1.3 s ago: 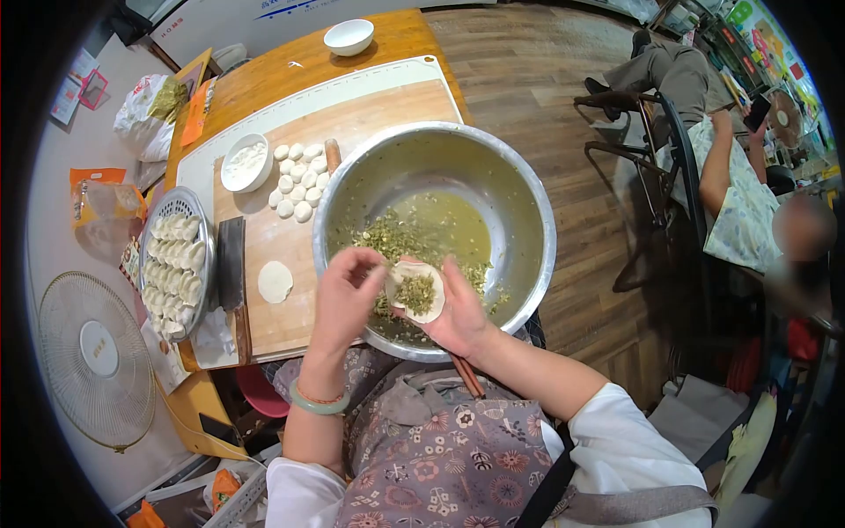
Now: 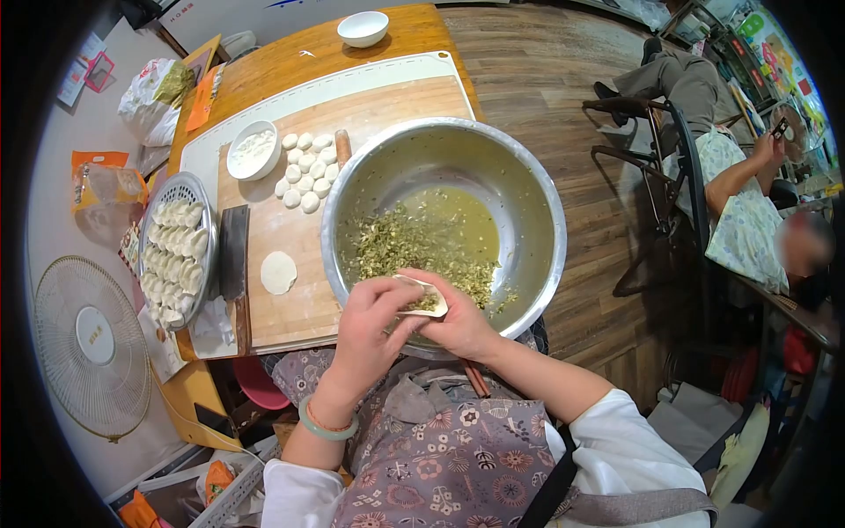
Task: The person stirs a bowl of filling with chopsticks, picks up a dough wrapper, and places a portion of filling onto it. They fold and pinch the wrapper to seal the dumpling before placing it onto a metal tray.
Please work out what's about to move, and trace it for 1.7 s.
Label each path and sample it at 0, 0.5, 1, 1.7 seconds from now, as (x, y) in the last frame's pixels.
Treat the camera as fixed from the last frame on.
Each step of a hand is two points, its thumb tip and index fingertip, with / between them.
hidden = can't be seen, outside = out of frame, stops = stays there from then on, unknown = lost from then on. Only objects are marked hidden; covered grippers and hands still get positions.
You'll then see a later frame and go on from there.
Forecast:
left hand: (421, 323)/(415, 296) (403, 303)/(391, 291) (405, 305)/(403, 290) (426, 313)/(385, 252)
right hand: (407, 327)/(400, 273) (408, 326)/(401, 285) (414, 311)/(409, 268) (413, 307)/(404, 275)

